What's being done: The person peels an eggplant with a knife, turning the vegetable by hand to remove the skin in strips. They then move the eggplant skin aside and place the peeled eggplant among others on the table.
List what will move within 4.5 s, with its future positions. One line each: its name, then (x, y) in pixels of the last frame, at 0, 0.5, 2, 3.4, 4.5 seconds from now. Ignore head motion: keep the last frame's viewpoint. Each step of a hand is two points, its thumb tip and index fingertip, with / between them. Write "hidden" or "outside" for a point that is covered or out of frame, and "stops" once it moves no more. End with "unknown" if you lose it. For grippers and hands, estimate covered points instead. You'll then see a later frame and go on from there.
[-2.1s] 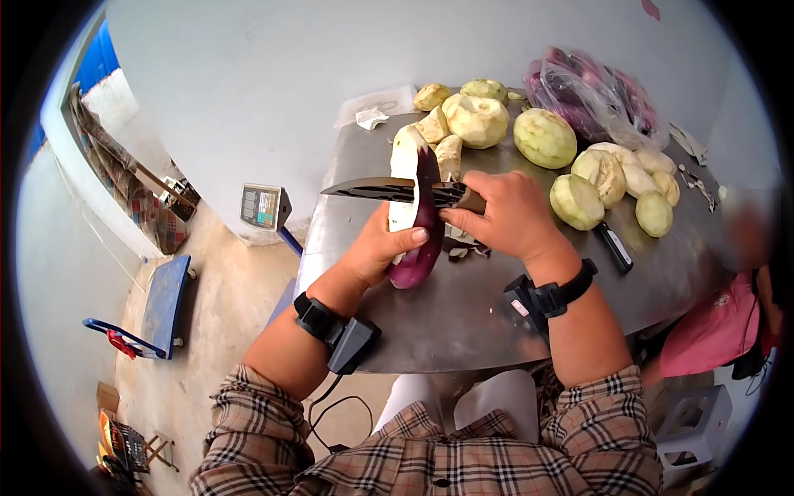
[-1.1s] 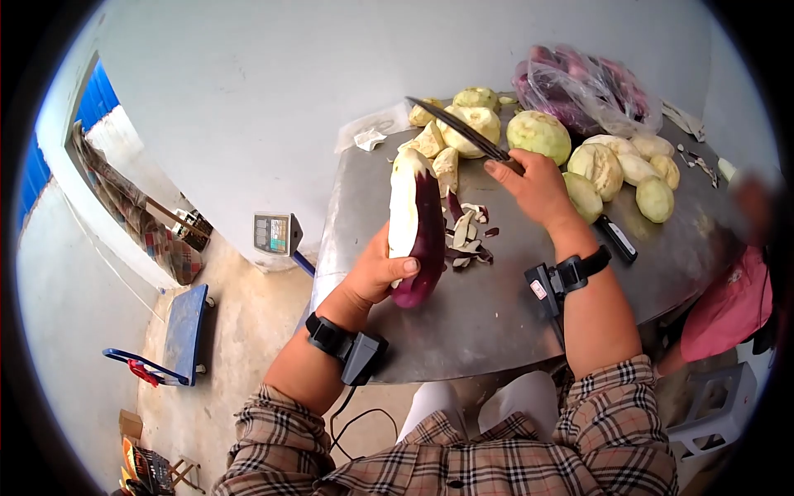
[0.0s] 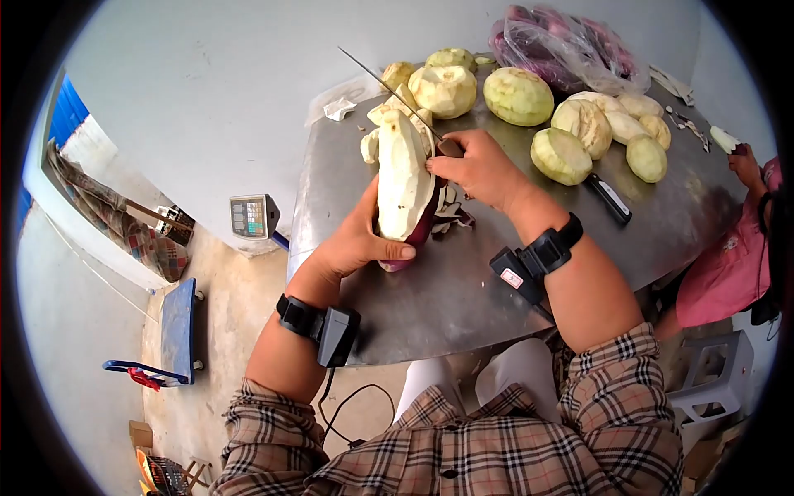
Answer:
long purple eggplant: (404, 192) (351, 172) (333, 159) (367, 165) (363, 171)
large knife with brown handle: (407, 108) (421, 106) (371, 182) (376, 184) (391, 155)
left hand: (418, 255)/(405, 168) (353, 191)/(360, 157) (364, 203)/(358, 162) (392, 215)/(397, 170) (380, 219)/(375, 156)
right hand: (424, 162)/(432, 166) (435, 158)/(446, 164) (402, 202)/(430, 181) (408, 201)/(433, 175) (422, 179)/(442, 151)

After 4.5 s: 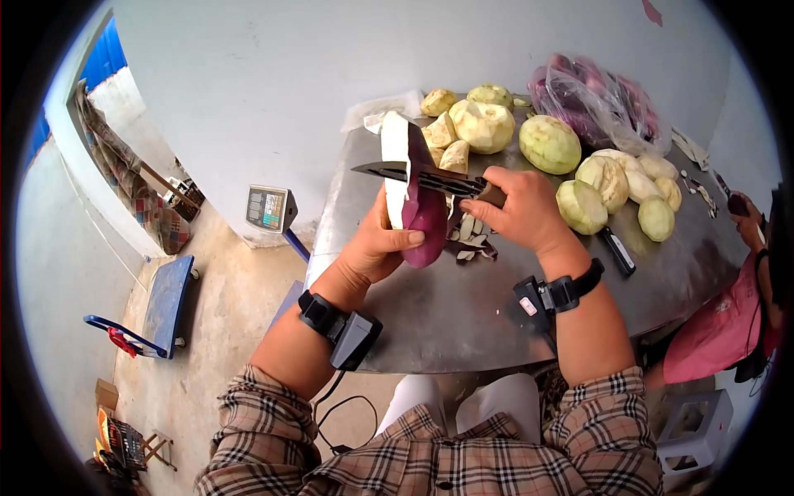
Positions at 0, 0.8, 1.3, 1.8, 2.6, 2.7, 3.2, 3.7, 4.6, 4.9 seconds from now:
long purple eggplant: (412, 190) (422, 193) (423, 195) (416, 195) (376, 196) (374, 196) (392, 197) (430, 215) (415, 198) (418, 194)
large knife with brown handle: (438, 180) (437, 183) (448, 168) (485, 128) (481, 144) (475, 153) (466, 154) (495, 125) (423, 216) (430, 206)
left hand: (424, 236)/(422, 178) (441, 243)/(432, 180) (434, 248)/(432, 185) (431, 239)/(425, 185) (381, 191)/(383, 180) (379, 191)/(384, 180) (382, 197)/(417, 182) (435, 223)/(447, 201) (439, 231)/(420, 171) (438, 232)/(419, 169)
right hand: (463, 208)/(483, 186) (460, 209)/(477, 186) (472, 197)/(491, 184) (497, 165)/(521, 176) (495, 177)/(526, 169) (494, 182)/(524, 172) (486, 188)/(512, 179) (502, 166)/(525, 176) (452, 241)/(462, 219) (456, 230)/(471, 211)

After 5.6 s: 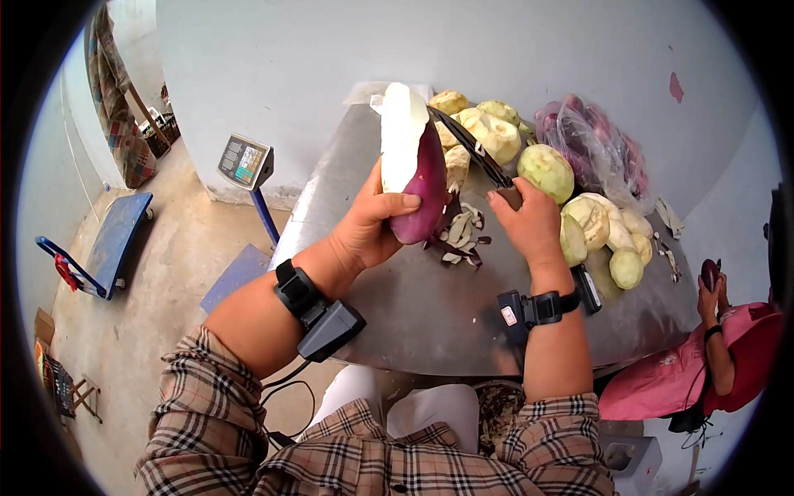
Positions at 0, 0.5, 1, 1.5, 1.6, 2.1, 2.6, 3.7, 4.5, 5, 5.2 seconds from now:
long purple eggplant: (412, 164) (433, 172) (411, 165) (410, 162) (412, 164) (423, 164) (421, 151) (427, 158) (430, 171) stops
large knife with brown handle: (480, 156) (463, 191) (452, 206) (458, 163) (440, 178) (416, 213) (426, 203) (451, 190) (436, 201) (429, 204) (428, 207)
left hand: (418, 198)/(428, 152) (434, 220)/(447, 163) (421, 191)/(419, 153) (420, 185)/(421, 152) (428, 190)/(424, 155) (434, 225)/(414, 140) (444, 222)/(423, 131) (439, 218)/(428, 151) (439, 220)/(434, 168) (452, 233)/(441, 161) (451, 234)/(440, 161)
right hand: (491, 194)/(510, 195) (478, 217)/(498, 211) (484, 233)/(500, 225) (473, 203)/(486, 202) (459, 216)/(474, 210) (439, 240)/(463, 232) (449, 231)/(468, 216) (470, 219)/(486, 198) (459, 228)/(486, 221) (454, 232)/(477, 222) (455, 236)/(476, 224)

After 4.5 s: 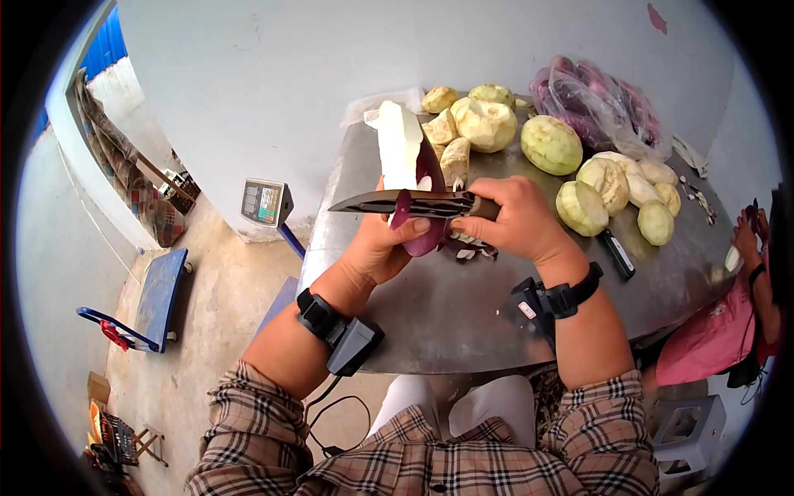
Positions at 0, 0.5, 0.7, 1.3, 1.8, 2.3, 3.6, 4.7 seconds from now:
long purple eggplant: (411, 177) (416, 177) (415, 179) (416, 174) (415, 173) (418, 176) (427, 185) (416, 183)
large knife with brown handle: (426, 205) (419, 210) (418, 213) (418, 206) (427, 196) (459, 149) (434, 181) (487, 126)
left hand: (426, 225)/(419, 173) (442, 234)/(423, 164) (441, 235)/(422, 164) (438, 233)/(419, 162) (434, 231)/(426, 177) (427, 244)/(428, 171) (443, 234)/(438, 189) (421, 234)/(436, 180)
right hand: (452, 227)/(482, 212) (448, 231)/(473, 215) (449, 235)/(472, 217) (449, 231)/(474, 214) (453, 220)/(480, 203) (477, 186)/(498, 182) (458, 210)/(478, 186) (497, 162)/(523, 168)

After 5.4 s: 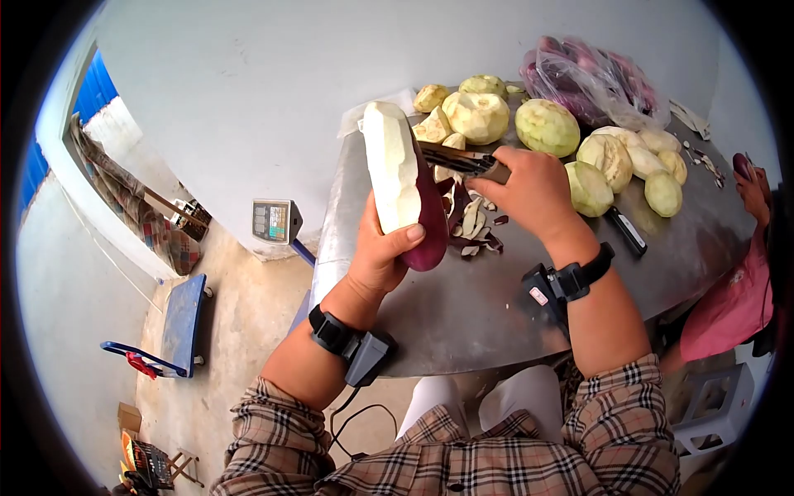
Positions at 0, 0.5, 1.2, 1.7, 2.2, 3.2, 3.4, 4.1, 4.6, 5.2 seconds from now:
long purple eggplant: (403, 186) (404, 192) (391, 188) (380, 181) (385, 185) (391, 195) (394, 196) (398, 197) (403, 198) (404, 201)
large knife with brown handle: (449, 157) (470, 124) (394, 230) (388, 223) (403, 207) (397, 219) (393, 219) (409, 207) (404, 209) (422, 188)
left hand: (420, 226)/(419, 171) (406, 219)/(418, 181) (352, 184)/(406, 174) (339, 182)/(394, 169) (341, 183)/(397, 172) (342, 189)/(396, 177) (351, 187)/(400, 175) (359, 187)/(405, 179) (360, 187)/(405, 182) (363, 188)/(416, 178)
right hand: (473, 184)/(497, 169) (485, 160)/(510, 170) (420, 248)/(447, 224) (416, 244)/(444, 221) (428, 228)/(459, 208) (428, 234)/(461, 215) (425, 235)/(459, 216) (438, 229)/(469, 208) (437, 229)/(466, 208) (448, 213)/(472, 195)

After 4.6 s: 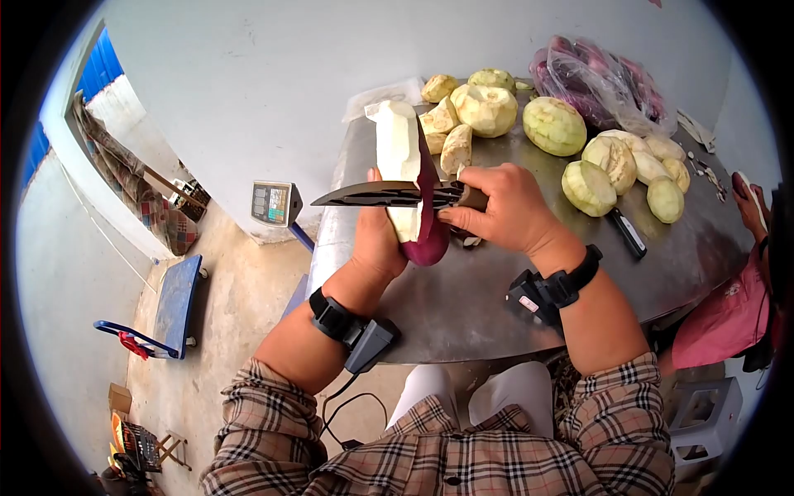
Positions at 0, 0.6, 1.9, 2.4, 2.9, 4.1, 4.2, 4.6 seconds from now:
long purple eggplant: (408, 184) (409, 187) (425, 202) (418, 203) (411, 199) (422, 200) stops
large knife with brown handle: (409, 195) (429, 174) (422, 184) (444, 154) (471, 117) (445, 157) (454, 142) (448, 161)
left hand: (365, 170)/(411, 168) (369, 171)/(422, 164) (391, 172)/(441, 181) (377, 167)/(434, 171) (364, 169)/(424, 165) (379, 170)/(432, 176) (376, 169)/(429, 173) (386, 170)/(432, 174)
right hand: (441, 217)/(472, 197) (453, 201)/(478, 184) (449, 206)/(476, 187) (465, 184)/(484, 167) (486, 155)/(513, 164) (466, 185)/(482, 168) (472, 174)/(492, 168) (465, 190)/(484, 189)

